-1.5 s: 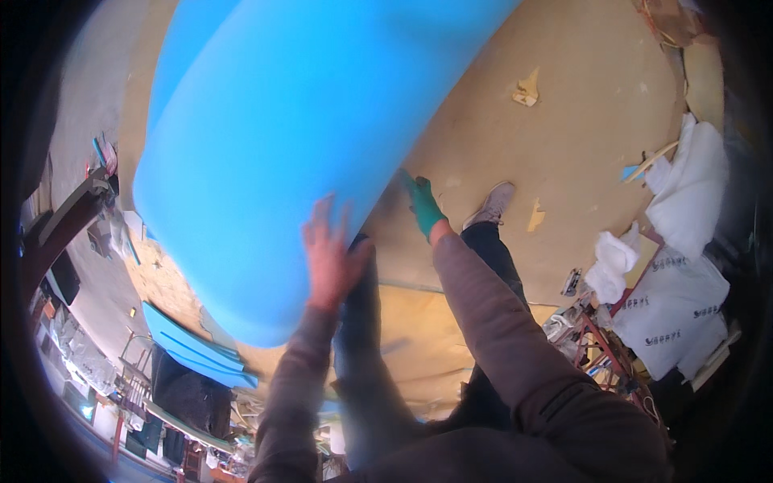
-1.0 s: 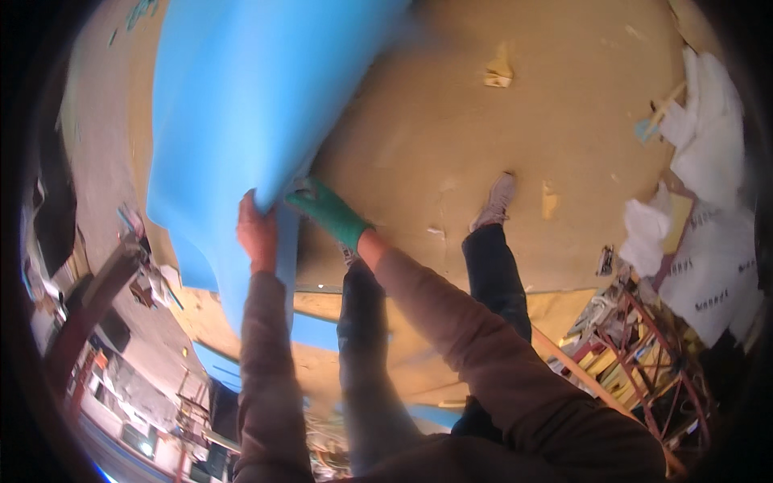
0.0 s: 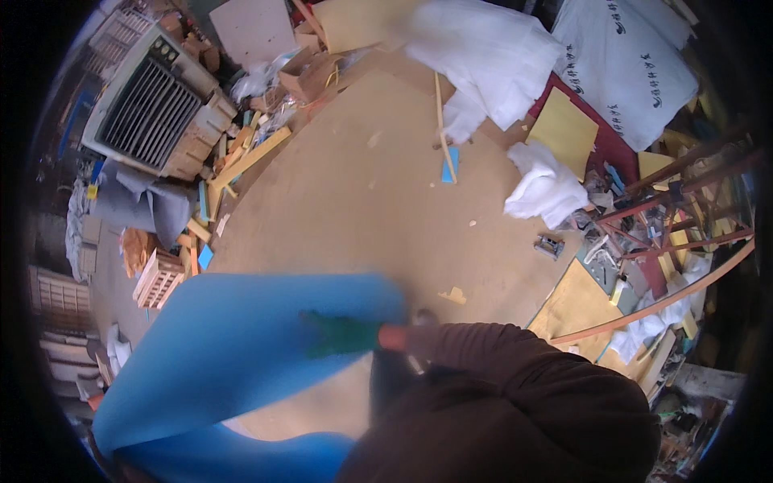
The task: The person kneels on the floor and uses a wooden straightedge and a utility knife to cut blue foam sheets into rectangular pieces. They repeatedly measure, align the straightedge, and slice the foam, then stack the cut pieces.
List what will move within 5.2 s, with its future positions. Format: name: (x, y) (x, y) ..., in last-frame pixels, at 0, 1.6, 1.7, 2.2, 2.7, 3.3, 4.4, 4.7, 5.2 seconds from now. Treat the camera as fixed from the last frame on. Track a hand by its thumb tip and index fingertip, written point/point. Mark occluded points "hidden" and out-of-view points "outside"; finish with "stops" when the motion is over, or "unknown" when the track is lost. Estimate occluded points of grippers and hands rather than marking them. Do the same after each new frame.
large blue foam sheet: (223, 350) outside outside outside stops
left hand: (112, 434)/(92, 415) outside outside (398, 91)/(397, 91) (420, 90)/(419, 87) (474, 174)/(468, 170) unknown
right hand: (313, 358)/(304, 315) outside (485, 25)/(496, 27) (459, 184)/(459, 176) (500, 183)/(498, 186) (439, 398)/(440, 396) (450, 423)/(446, 415) (447, 471)/(446, 465) (471, 450)/(469, 444)

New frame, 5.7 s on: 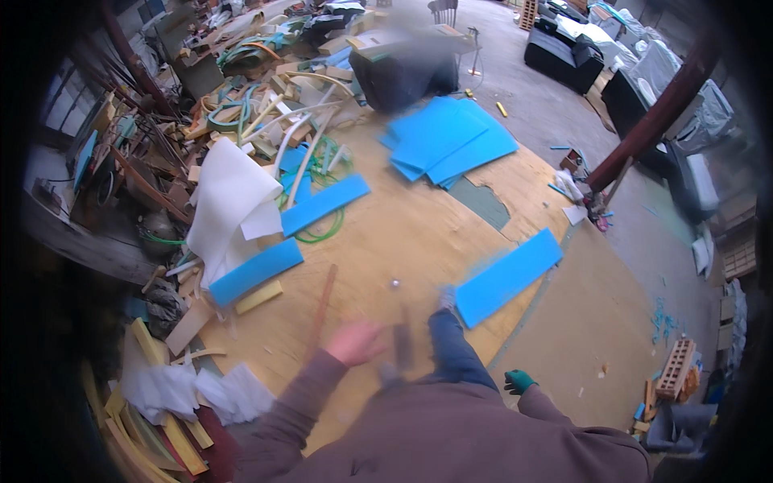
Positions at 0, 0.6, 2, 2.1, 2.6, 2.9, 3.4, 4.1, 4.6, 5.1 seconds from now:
pair of blue foam rectangles: (436, 135) (436, 135) (436, 135) (436, 135) (436, 135) (419, 153) (459, 110) (530, 118) (509, 81) (453, 38)
stack of blue foam rectangles: (476, 150) (476, 150) (476, 150) (476, 150) (476, 150) (451, 168) (512, 138) (586, 257) (427, 155) (427, 155)
left hand: (387, 348)/(384, 329) (352, 331)/(349, 329) (350, 138)/(347, 144) (357, 134)/(353, 138) (402, 152)/(393, 152) (409, 144)/(403, 149) (445, 102)/(443, 108) (519, 99)/(527, 101) (492, 61)/(498, 59) (421, 20)/(425, 22)
right hand: (504, 373)/(504, 376) (527, 223)/(525, 227) (462, 157)/(461, 164) (453, 143)/(450, 150) (453, 176)/(457, 193) (453, 171)/(452, 184) (522, 131)/(522, 138) (547, 219)/(540, 236) (512, 130)/(502, 135) (517, 52)/(502, 46)

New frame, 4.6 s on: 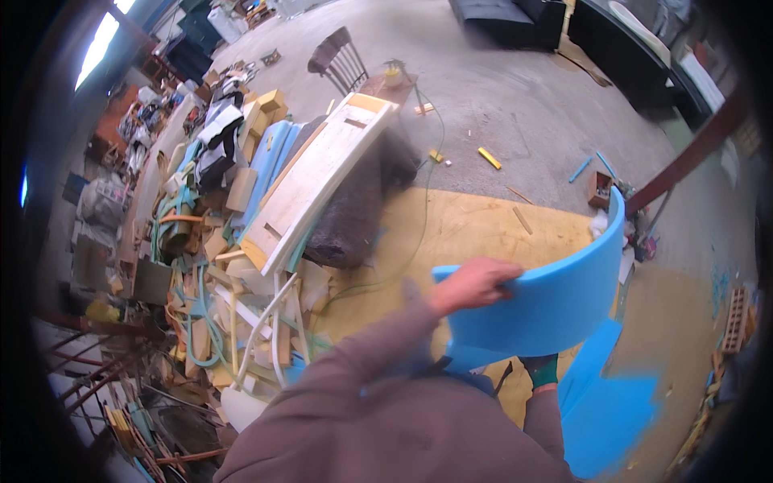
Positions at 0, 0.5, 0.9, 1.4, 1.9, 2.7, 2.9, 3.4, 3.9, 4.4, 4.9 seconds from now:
pair of blue foam rectangles: (543, 302) (387, 187) (319, 171) (335, 147) (345, 127) (332, 146) (314, 148) (154, 229) (370, 345) (373, 340) (361, 354)
glue spray gun with yellow-lidded cup: (394, 72) (394, 72) (394, 72) (394, 72) (391, 72) (416, 51) (418, 50) (381, 94) (361, 111) (334, 130) (304, 160)
left hand: (505, 295)/(515, 279) (307, 210)/(318, 196) (251, 218)/(255, 214) (350, 182)/(329, 167) (359, 176)/(332, 161) (341, 167)/(332, 152) (291, 166)/(283, 151) (141, 369)/(126, 358) (384, 419)/(369, 417) (386, 387)/(379, 385) (379, 392)/(374, 395)
right hand: (552, 330)/(535, 326) (527, 160)/(488, 148) (400, 138)/(392, 144) (435, 105)/(439, 110) (404, 84)/(401, 76) (436, 60)/(434, 58) (440, 59)/(437, 56) (390, 102)/(392, 103) (366, 118)/(369, 117) (343, 125)/(349, 127) (315, 153)/(322, 152)

